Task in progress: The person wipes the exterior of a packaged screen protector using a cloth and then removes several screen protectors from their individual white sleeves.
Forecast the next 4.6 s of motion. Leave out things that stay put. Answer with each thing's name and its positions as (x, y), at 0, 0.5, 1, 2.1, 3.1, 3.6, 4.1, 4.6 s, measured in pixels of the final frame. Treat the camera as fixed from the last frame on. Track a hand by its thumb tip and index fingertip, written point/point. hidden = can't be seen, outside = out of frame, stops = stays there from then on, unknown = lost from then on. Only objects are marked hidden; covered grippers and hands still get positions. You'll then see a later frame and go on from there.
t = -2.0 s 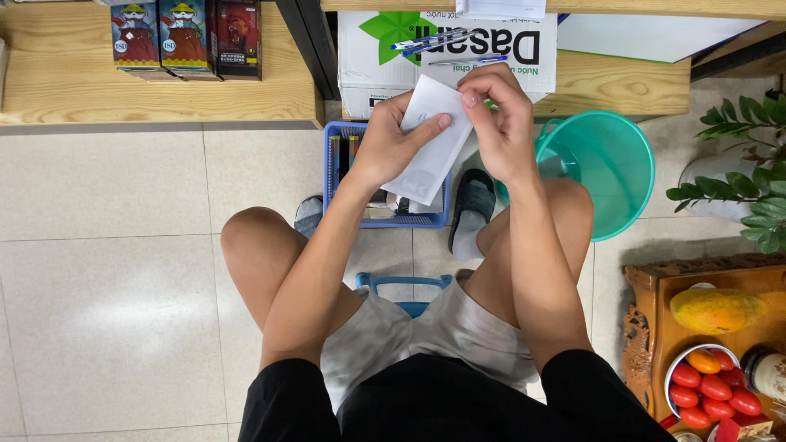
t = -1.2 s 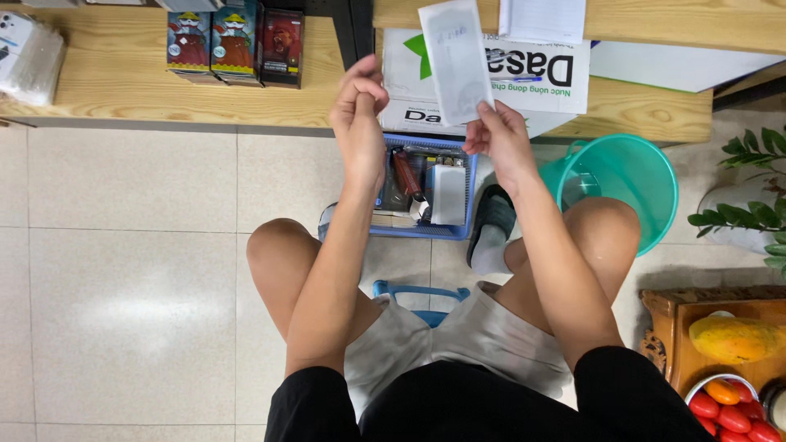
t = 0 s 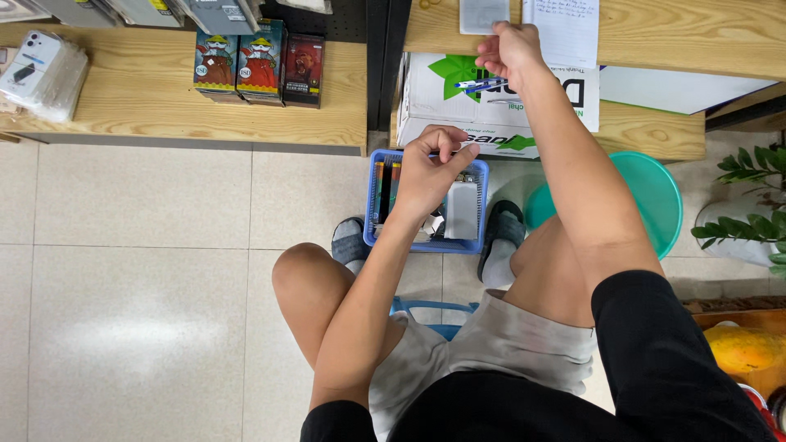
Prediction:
white screen protector sleeve: (462, 210) (462, 210) (463, 208) (457, 209) (493, 130) (484, 118) (509, 157) (520, 172)
black glass screen protector: hidden hidden hidden hidden hidden (464, 57) (512, 111) (550, 114)
left hand: (473, 148)/(442, 165) (489, 145)/(470, 147) (508, 133)/(512, 132) (497, 122)/(512, 138) (504, 75)/(498, 88) (490, 79)/(498, 79) (524, 129)/(509, 151) (529, 159)/(519, 172)
right hand: (496, 27)/(485, 34) (485, 58)/(509, 43) (459, 216)/(477, 209) (467, 209)/(478, 200) (477, 210)/(481, 204) (470, 182)/(474, 171) (547, 111)/(530, 107) (557, 108)/(552, 115)

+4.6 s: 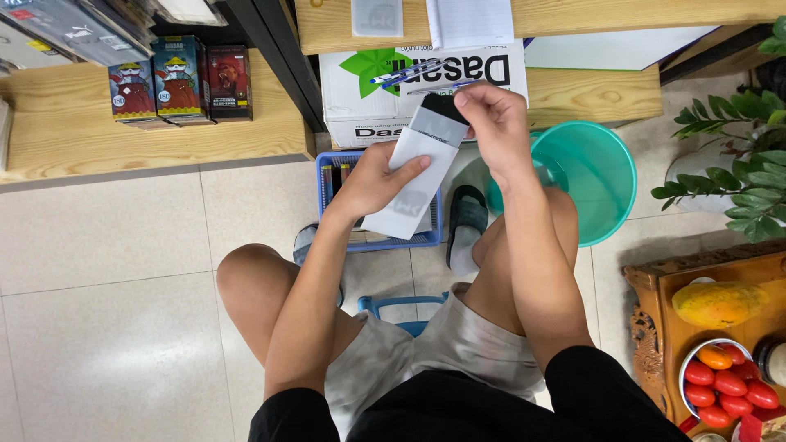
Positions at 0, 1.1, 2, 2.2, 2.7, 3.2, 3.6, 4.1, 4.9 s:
white screen protector sleeve: (414, 176) (411, 183) (423, 209) (413, 211) (356, 131) (357, 93) (379, 74) (360, 79) (361, 82)
black glass screen protector: (443, 108) (421, 125) (460, 107) (492, 89) (420, 149) (447, 114) (423, 131) (403, 128) (406, 128)
left hand: (427, 159)/(421, 173) (417, 139)/(424, 136) (429, 161)/(442, 155) (433, 164)/(447, 161) (324, 95)/(335, 106) (353, 102)/(370, 113) (380, 107)/(384, 139) (368, 100)/(366, 136) (372, 104)/(375, 135)
right hand: (452, 99)/(449, 107) (431, 107)/(429, 117) (482, 119)/(442, 81) (534, 81)/(478, 47) (440, 110)/(391, 127) (478, 88)/(421, 77) (449, 108)/(393, 116) (436, 107)/(372, 143) (439, 108)/(377, 142)

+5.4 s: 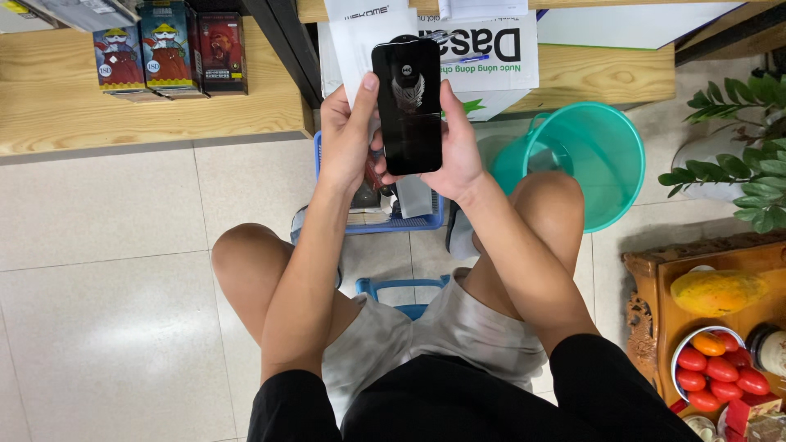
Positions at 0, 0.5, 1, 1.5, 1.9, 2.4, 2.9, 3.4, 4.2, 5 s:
white screen protector sleeve: (361, 52) (362, 54) (359, 55) (345, 54) (361, 57) (349, 74) (350, 73) (344, 70) stops
black glass screen protector: (409, 106) (410, 107) (410, 107) (416, 99) (403, 73) (387, 79) stops
left hand: (375, 75)/(373, 116) (375, 76)/(379, 116) (374, 79)/(375, 116) (363, 72)/(382, 95) (373, 85)/(387, 105) (372, 82)/(381, 80) (365, 78)/(378, 93) (365, 78)/(382, 78) (366, 79)/(381, 73) (365, 78)/(382, 79)
right hand: (447, 84)/(377, 118) (446, 86)/(377, 119) (446, 85)/(374, 116) (448, 94)/(384, 125) (404, 106)/(417, 72) (422, 96)/(418, 70) (423, 100)/(426, 70) (421, 102)/(426, 73) stops

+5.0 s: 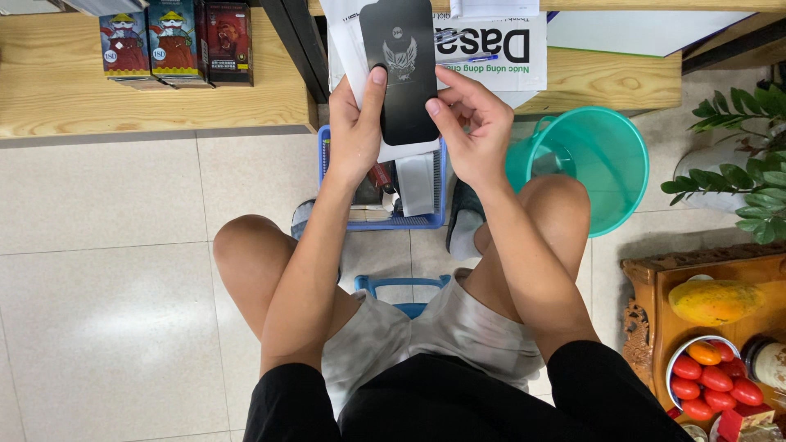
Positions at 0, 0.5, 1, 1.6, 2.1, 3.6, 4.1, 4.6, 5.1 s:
white screen protector sleeve: (354, 59) (388, 80) (366, 73) (350, 87) (414, 130) (429, 158) (434, 169) (441, 174) (437, 170)
black glass screen protector: (402, 71) (431, 77) (466, 80) (437, 118) (534, 57) (513, 71) (493, 75) (482, 75) (496, 73)
left hand: (377, 71)/(394, 73) (423, 96)/(426, 87) (356, 63)/(361, 65) (295, 52)/(323, 66) (409, 86)/(416, 94) (450, 128)/(418, 148) (457, 144)/(432, 162) (461, 152)/(445, 171) (459, 144)/(447, 163)
right hand: (432, 101)/(438, 72) (419, 107)/(460, 49) (451, 118)/(452, 66) (411, 152)/(398, 106) (572, 64)/(515, 18) (557, 75)/(486, 43) (537, 70)/(466, 54) (520, 71)/(454, 57) (530, 75)/(474, 45)

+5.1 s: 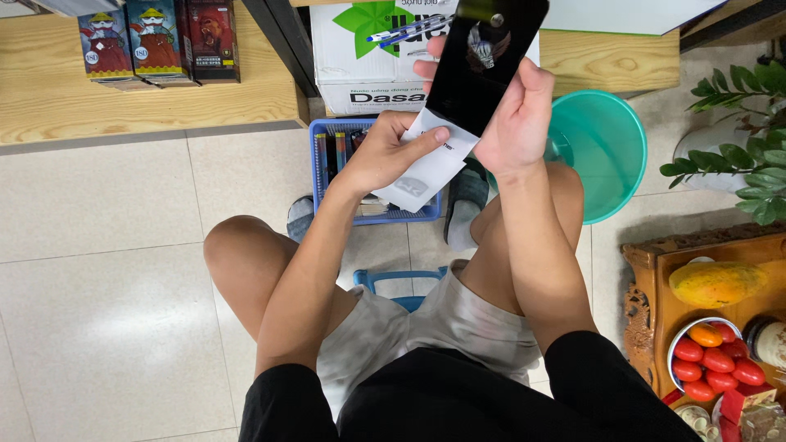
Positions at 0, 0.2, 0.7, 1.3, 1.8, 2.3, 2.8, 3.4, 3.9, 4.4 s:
white screen protector sleeve: (426, 163) (426, 163) (426, 167) (424, 167) (409, 153) (400, 138) (407, 126) (386, 109) (376, 37) outside
left hand: (448, 136)/(436, 156) (444, 132)/(437, 151) (443, 133)/(440, 150) (443, 129)/(437, 149) (418, 104)/(414, 123) (411, 91)/(416, 75) (420, 114)/(420, 98) (396, 87)/(383, 55) (316, 60)/(266, 44) (353, 75)/(335, 54)
right hand: (517, 62)/(459, 32) (522, 61)/(462, 31) (523, 65)/(469, 26) (553, 54)/outside (444, 89)/(414, 93) (411, 112)/(413, 85) (434, 83)/(443, 57) (412, 100)/(432, 46) (397, 76)/(404, 103) outside

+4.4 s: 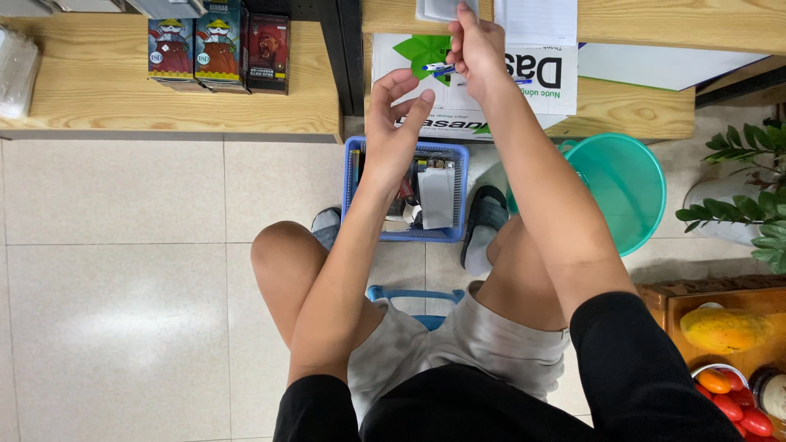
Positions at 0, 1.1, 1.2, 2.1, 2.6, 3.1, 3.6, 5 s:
white screen protector sleeve: (436, 198) (438, 184) (438, 185) (440, 177) (476, 86) (520, 92) (463, 89) (451, 104)
left hand: (427, 96)/(411, 76) (426, 124)/(439, 136) (427, 128)/(438, 137) (451, 97)/(424, 144) (411, 105)/(417, 89) (468, 98)/(438, 67) (431, 71)/(439, 82) (442, 82)/(458, 77)
right hand: (461, 3)/(449, 27) (424, 202)/(435, 195) (427, 206)/(442, 191) (421, 189)/(446, 183) (450, 134)/(487, 92) (503, 129)/(482, 97) (450, 142)/(442, 143) (442, 166)/(453, 178)

